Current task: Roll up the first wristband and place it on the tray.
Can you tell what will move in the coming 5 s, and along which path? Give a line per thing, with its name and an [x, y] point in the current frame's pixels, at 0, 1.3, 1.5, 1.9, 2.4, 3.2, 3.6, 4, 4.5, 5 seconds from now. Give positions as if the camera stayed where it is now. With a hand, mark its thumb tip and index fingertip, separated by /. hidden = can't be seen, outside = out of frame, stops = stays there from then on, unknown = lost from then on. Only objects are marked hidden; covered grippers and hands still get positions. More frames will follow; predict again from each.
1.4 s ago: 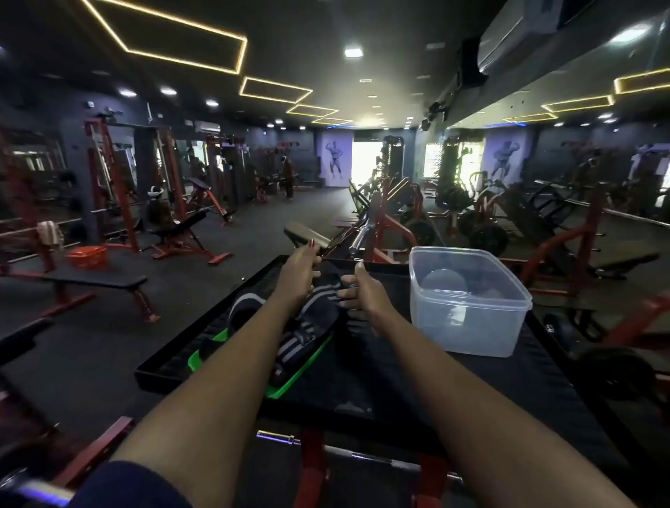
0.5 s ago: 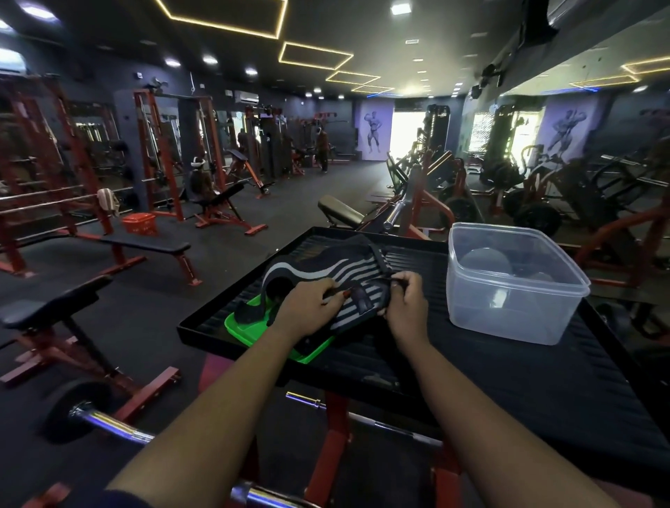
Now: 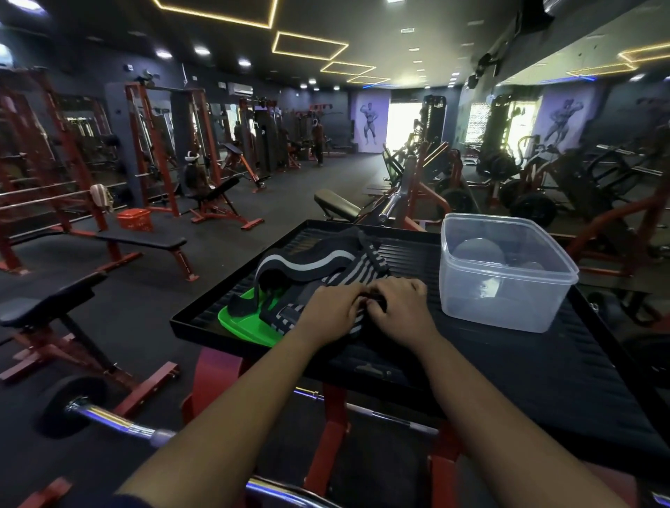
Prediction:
black wristband with grey stripes: [359, 281] [396, 314] [401, 328] [404, 340] stops
left hand: [360, 293]/[366, 285] [389, 280]/[389, 270] [396, 295]/[406, 295] [405, 326]/[415, 308] [412, 285]/[413, 285] [398, 285]/[399, 278] [401, 284]/[406, 275] [399, 284]/[402, 282] [401, 288]/[409, 284] [402, 290]/[407, 283]
right hand: [371, 300]/[367, 291] [403, 302]/[422, 283] [402, 317]/[410, 301] [416, 288]/[429, 282] [414, 300]/[423, 262] [426, 282]/[421, 287] [427, 282]/[419, 286] [406, 295]/[415, 289] [415, 293]/[422, 292] [418, 292]/[415, 286]

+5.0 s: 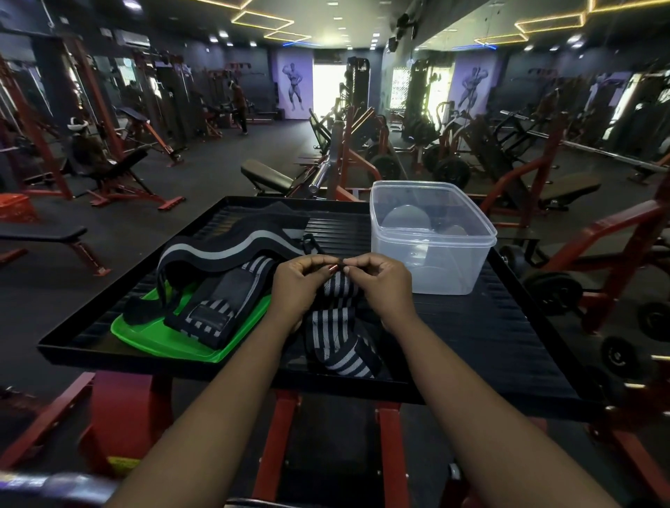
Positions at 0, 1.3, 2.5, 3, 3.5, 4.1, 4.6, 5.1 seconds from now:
black wristband with grey stripes: [336, 319] [341, 330] [344, 337] [342, 325] [340, 328] [344, 323] [343, 329] [346, 322]
left hand: [332, 269]/[337, 262] [334, 289]/[334, 277] [342, 304]/[342, 293] [337, 298]/[335, 282] [335, 293]/[333, 276] [339, 297]/[338, 276] [338, 296]/[336, 279] [335, 293]/[335, 276]
right hand: [348, 269]/[345, 264] [348, 281]/[352, 271] [349, 297]/[352, 291] [350, 299]/[349, 283] [351, 298]/[350, 287] [354, 293]/[354, 282] [353, 297]/[352, 287] [350, 298]/[351, 280]

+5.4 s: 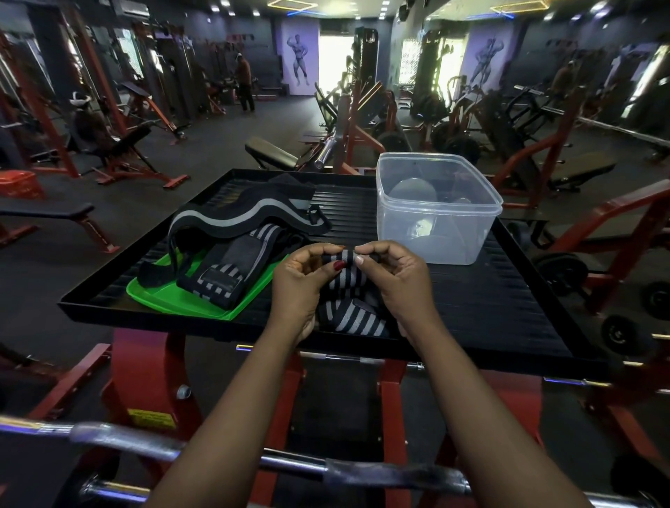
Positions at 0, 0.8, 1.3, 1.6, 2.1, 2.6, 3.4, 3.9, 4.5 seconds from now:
right hand: [356, 258]/[357, 251] [353, 263]/[357, 245] [353, 265]/[352, 250] [360, 260]/[356, 248] [362, 254]/[365, 232] [360, 260]/[355, 247] [355, 257]/[355, 245] [353, 256]/[351, 241] [352, 265]/[354, 245]

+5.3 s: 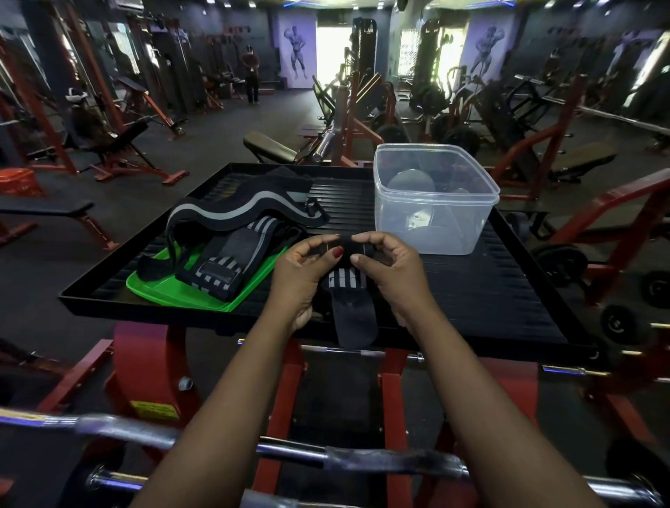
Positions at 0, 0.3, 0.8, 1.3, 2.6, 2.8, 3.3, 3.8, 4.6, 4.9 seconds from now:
black wristband with grey stripes: [349, 275] [353, 272] [351, 264] [340, 257] [349, 255] [349, 257] [351, 259] [347, 260] [349, 269] [351, 258]
left hand: [342, 253]/[339, 239] [343, 252]/[342, 238] [343, 256]/[341, 237] [329, 250]/[322, 238] [356, 273]/[339, 261] [357, 278]/[344, 260] [354, 281]/[342, 245] [348, 264]/[341, 251] [348, 268]/[342, 259] [349, 258]/[347, 244]
right hand: [352, 257]/[354, 238] [353, 254]/[358, 238] [352, 255]/[358, 239] [360, 253]/[359, 227] [353, 254]/[363, 265] [353, 252]/[360, 256] [353, 252]/[369, 260] [351, 250]/[364, 250] [353, 253]/[356, 250] [355, 252]/[355, 238]

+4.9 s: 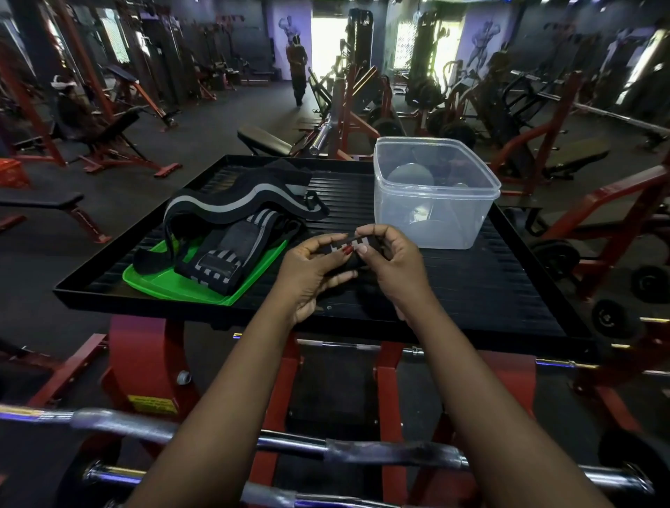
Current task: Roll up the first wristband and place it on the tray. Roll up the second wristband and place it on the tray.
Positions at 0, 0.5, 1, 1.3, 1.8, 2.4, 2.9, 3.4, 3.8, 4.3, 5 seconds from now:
black wristband with grey stripes: [353, 251] [350, 254] [352, 248] [366, 247] [443, 238] [480, 237] [479, 238] [473, 242] stops
left hand: [350, 251]/[348, 238] [356, 255]/[351, 245] [352, 265]/[345, 247] [361, 269]/[355, 239] [439, 251]/[435, 228] [466, 263]/[471, 230] [461, 256]/[459, 229] [383, 229]/[396, 216] [278, 236]/[288, 225] [207, 244]/[221, 228] [218, 240]/[215, 257]
right hand: [357, 246]/[357, 232] [350, 249]/[346, 239] [353, 247]/[365, 231] [357, 252]/[364, 234] [435, 241]/[452, 225] [477, 246]/[484, 229] [469, 248]/[495, 229] [426, 232]/[426, 212] [296, 238]/[290, 224] [224, 259]/[224, 244] [250, 256]/[254, 239]

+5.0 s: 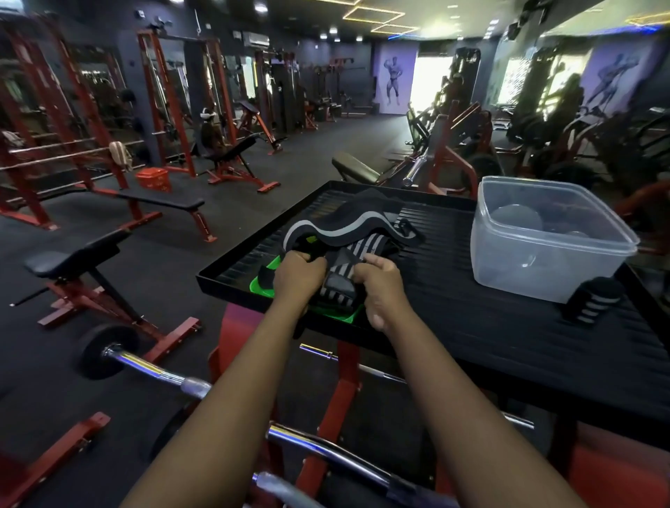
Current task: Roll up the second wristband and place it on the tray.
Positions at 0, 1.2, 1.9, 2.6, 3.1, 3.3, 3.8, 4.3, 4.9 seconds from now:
black wristband with grey stripes: [349, 268] [428, 277] [452, 284] [432, 278] [434, 294] [437, 292] [437, 299] [434, 295] [425, 299]
left hand: [325, 256]/[320, 270] [408, 292]/[387, 236] [369, 277]/[369, 259] [432, 244]/[428, 244] [433, 275]/[433, 242] [434, 259]/[440, 252] [433, 270]/[431, 252] [423, 254]/[434, 263] [414, 256]/[421, 264]
right hand: [351, 275]/[355, 260] [448, 256]/[443, 274] [486, 266]/[472, 277] [434, 289]/[419, 271] [463, 239]/[455, 260] [450, 266]/[457, 254] [444, 246]/[444, 264] [456, 247]/[454, 257] [432, 262]/[434, 256]

